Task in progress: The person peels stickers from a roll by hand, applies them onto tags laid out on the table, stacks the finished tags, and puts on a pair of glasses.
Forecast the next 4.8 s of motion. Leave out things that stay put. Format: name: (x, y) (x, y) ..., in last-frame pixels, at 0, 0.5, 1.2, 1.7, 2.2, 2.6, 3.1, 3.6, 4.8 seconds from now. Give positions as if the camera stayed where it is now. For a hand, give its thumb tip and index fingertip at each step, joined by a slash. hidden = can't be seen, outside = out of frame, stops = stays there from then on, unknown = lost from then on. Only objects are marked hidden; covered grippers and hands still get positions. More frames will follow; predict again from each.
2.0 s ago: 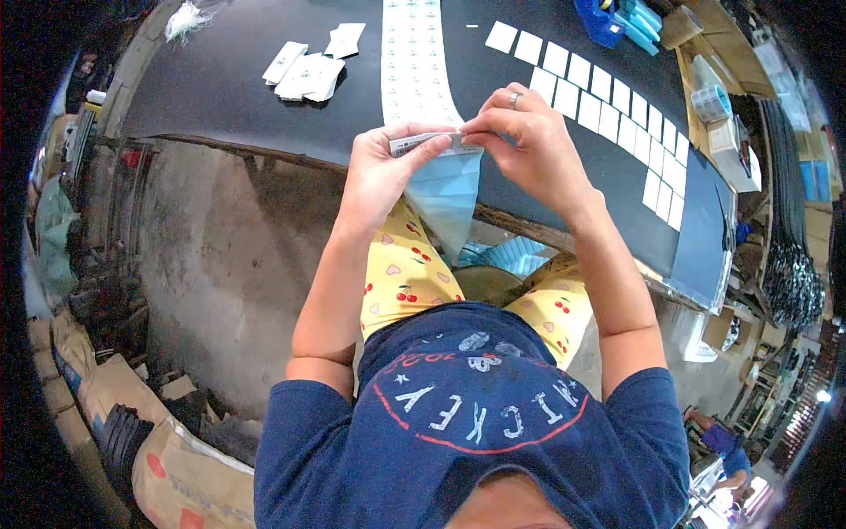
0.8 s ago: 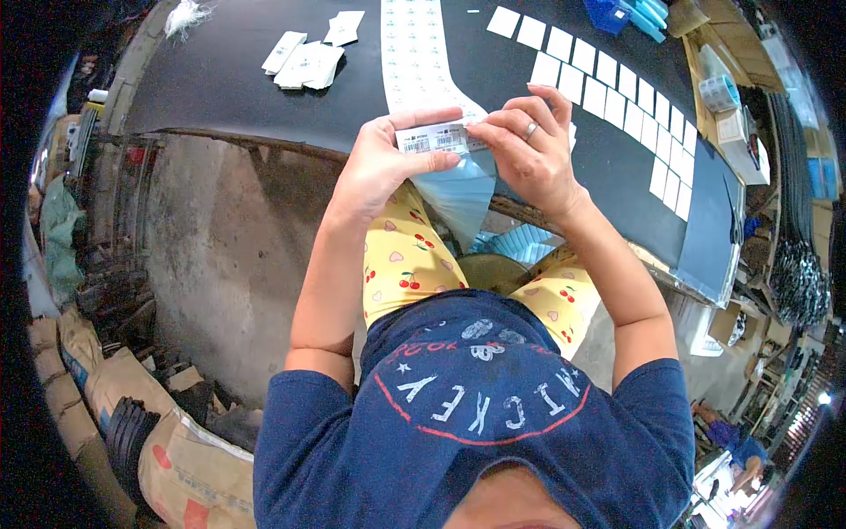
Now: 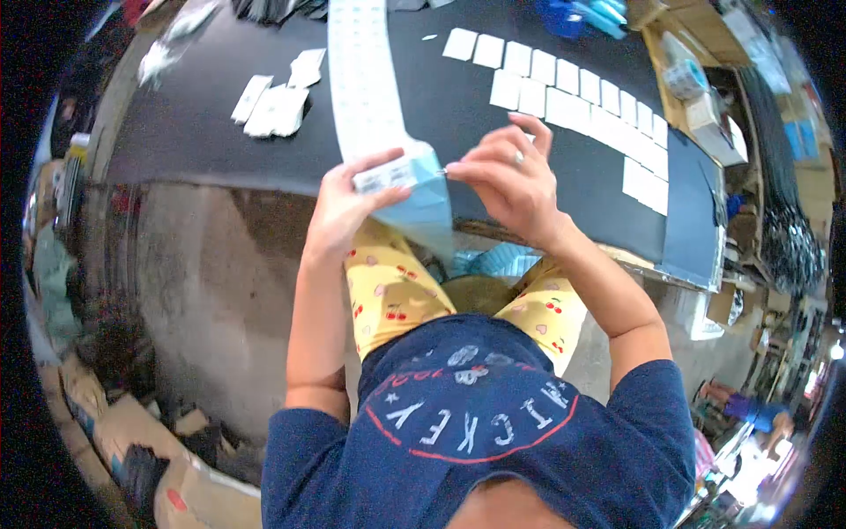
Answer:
long strip of barcode stickers: (370, 116) (375, 100) (374, 102) (375, 103) (376, 99) (376, 101) (376, 99) (382, 90) (418, 98)
barcode sticker: (447, 171) (510, 89) (508, 90) (507, 90) (530, 152) (528, 156) hidden hidden hidden
barcode sticker: (400, 173) (389, 196) (387, 197) (385, 197) (385, 198) (385, 198) (383, 199) (384, 198) (404, 174)
white tag: (505, 90) (505, 90) (505, 90) (507, 89) (530, 152) (526, 155) stops
left hand: (407, 197)/(402, 155) (388, 186)/(389, 171) (385, 187)/(386, 173) (386, 188)/(387, 172) (386, 185)/(387, 172) (386, 186)/(386, 172) (384, 187)/(384, 173) (385, 186)/(385, 173) (401, 184)/(392, 148)
right hand: (471, 174)/(457, 170) (509, 83)/(507, 76) (504, 82)/(504, 78) (502, 83)/(503, 78) (530, 145)/(529, 138) (528, 155)/(527, 148) (494, 181)/(522, 143) (498, 179)/(523, 146) (500, 178)/(526, 143)

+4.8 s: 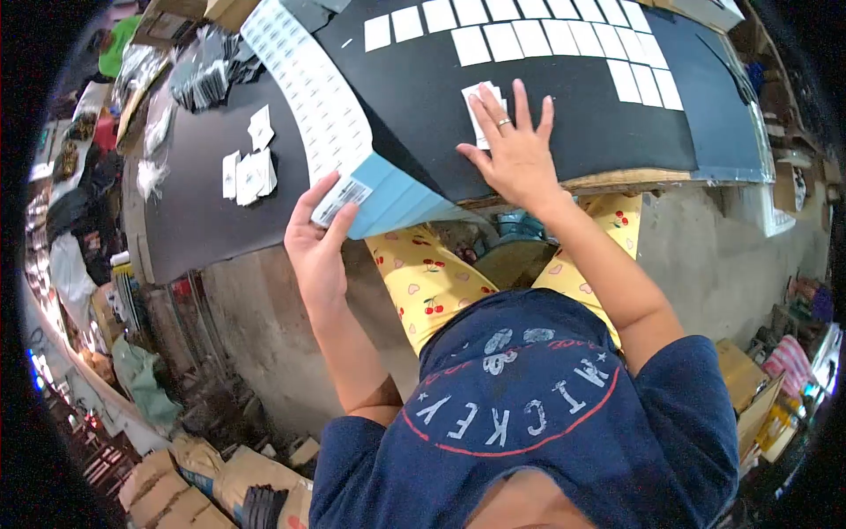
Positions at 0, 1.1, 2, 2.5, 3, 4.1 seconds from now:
long strip of barcode stickers: (330, 122) (314, 179) (319, 159) (317, 162) (318, 160) (335, 134)
barcode sticker: (353, 194) (337, 196) (372, 172) (372, 175) (384, 174) (472, 45)
barcode sticker: (328, 214) (318, 212) (348, 191) (351, 192) (366, 190) (367, 219)
left hand: (351, 206)/(333, 176) (331, 211)/(327, 197) (366, 185)/(365, 170) (371, 185)/(369, 171) (393, 208)/(373, 154) (357, 201)/(378, 193)
right hand: (466, 147)/(476, 97) (357, 195)/(344, 186) (386, 177)/(362, 166) (401, 172)/(382, 169) (405, 165)/(381, 171) (469, 44)/(465, 38)

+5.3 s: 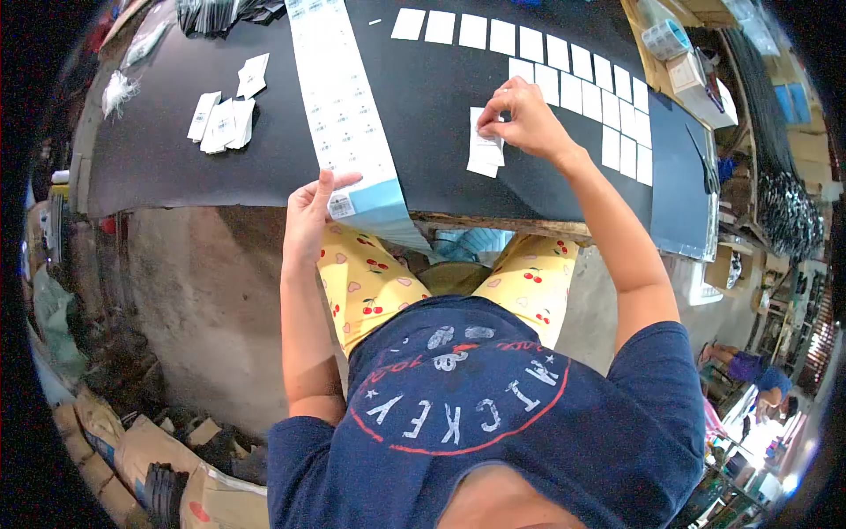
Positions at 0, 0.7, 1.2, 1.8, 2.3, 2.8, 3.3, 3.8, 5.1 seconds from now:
long strip of barcode stickers: (342, 108) (339, 103) (338, 102) (354, 103) (354, 87) (354, 90) (352, 95) (329, 94) (319, 102)
barcode sticker: (341, 206) (341, 204) (342, 204) (347, 210) (336, 195) (336, 189) (346, 192) (360, 174) (350, 162)
left hand: (329, 169)/(356, 181) (326, 168)/(356, 179) (325, 170)/(355, 180) (371, 238)/(355, 169) (358, 215)/(344, 166) (357, 206)/(340, 159) (360, 202)/(351, 166) (365, 183)/(371, 159) (354, 171)/(357, 158)
right hand: (486, 130)/(486, 125) (483, 141)/(490, 95) (447, 172)/(473, 120) (451, 167)/(483, 114) (496, 152)/(481, 117) (492, 158)/(478, 125) (413, 191)/(407, 153) (392, 183)/(376, 157) (396, 176)/(368, 137)

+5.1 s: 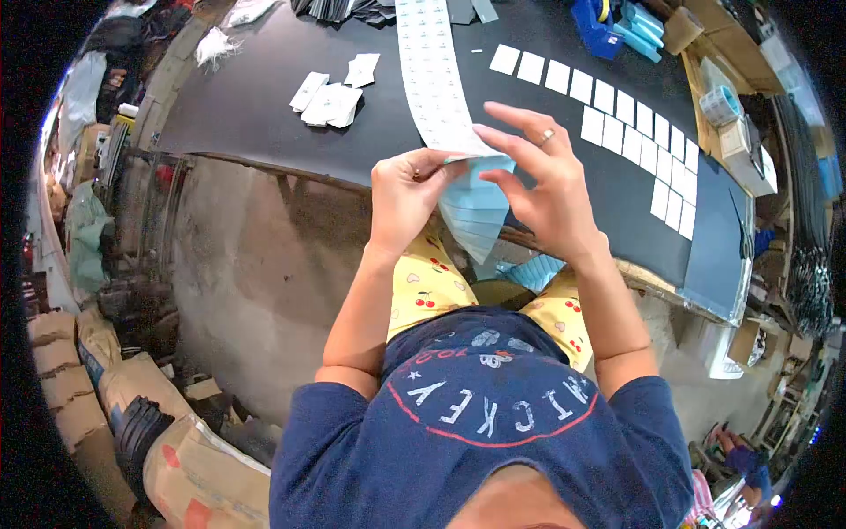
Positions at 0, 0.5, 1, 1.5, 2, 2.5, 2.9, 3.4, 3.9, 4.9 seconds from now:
barcode sticker: (453, 157) (457, 164) (456, 175) (583, 127) (596, 126) (596, 125) (597, 126) (561, 168) (560, 169) hidden
white tag: (592, 126) (592, 126) (592, 126) (592, 126) (592, 126) (592, 126) (595, 127) (559, 170) stops
left hand: (456, 166)/(460, 156) (451, 171)/(457, 154) (456, 200)/(464, 149) (451, 200)/(450, 168) (432, 177)/(434, 173) (441, 174)/(440, 168) (437, 176)/(437, 171) (439, 174)/(440, 171) (441, 176)/(441, 172) (433, 177)/(418, 152)
right hand: (496, 173)/(486, 136) (482, 167)/(477, 162) (482, 177)/(468, 170) (591, 123)/(591, 118) (600, 124)/(599, 118) (595, 125)/(595, 117) (597, 121)/(598, 117) (558, 169)/(559, 162) (558, 167)/(561, 144) (530, 197)/(555, 158)

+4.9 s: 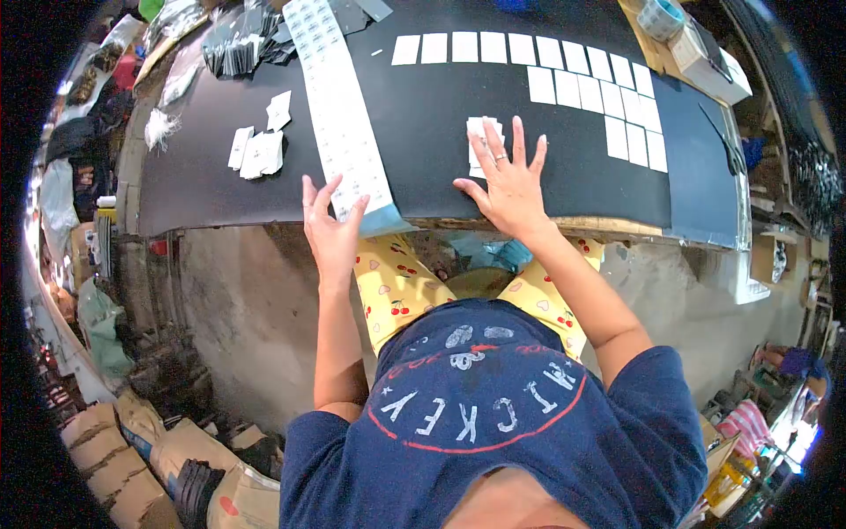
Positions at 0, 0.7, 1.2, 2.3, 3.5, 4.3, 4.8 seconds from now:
stack of white tags: (484, 148) (483, 147) (479, 149) (493, 122) (259, 106) (276, 111) (276, 111)
left hand: (354, 196)/(334, 177) (485, 143)/(456, 119) (483, 151)/(458, 127) (497, 140)/(495, 117) (257, 114)/(241, 95) (282, 87)/(274, 70) unknown
right hand: (460, 182)/(474, 134) (512, 151)/(521, 136) (511, 159)/(514, 143) (531, 144)/(546, 107) unknown

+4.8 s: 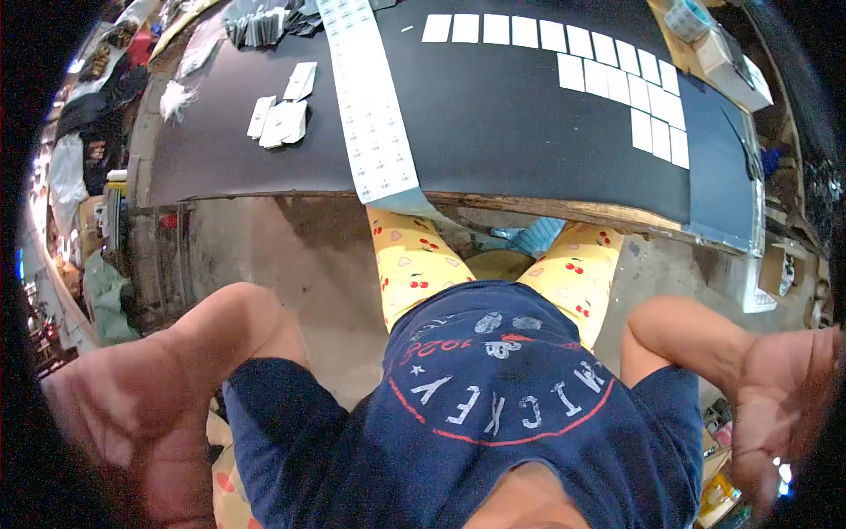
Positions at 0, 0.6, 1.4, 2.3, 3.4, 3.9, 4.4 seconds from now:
black-framed glasses: hidden hidden (601, 189) (434, 122) (708, 266) outside outside

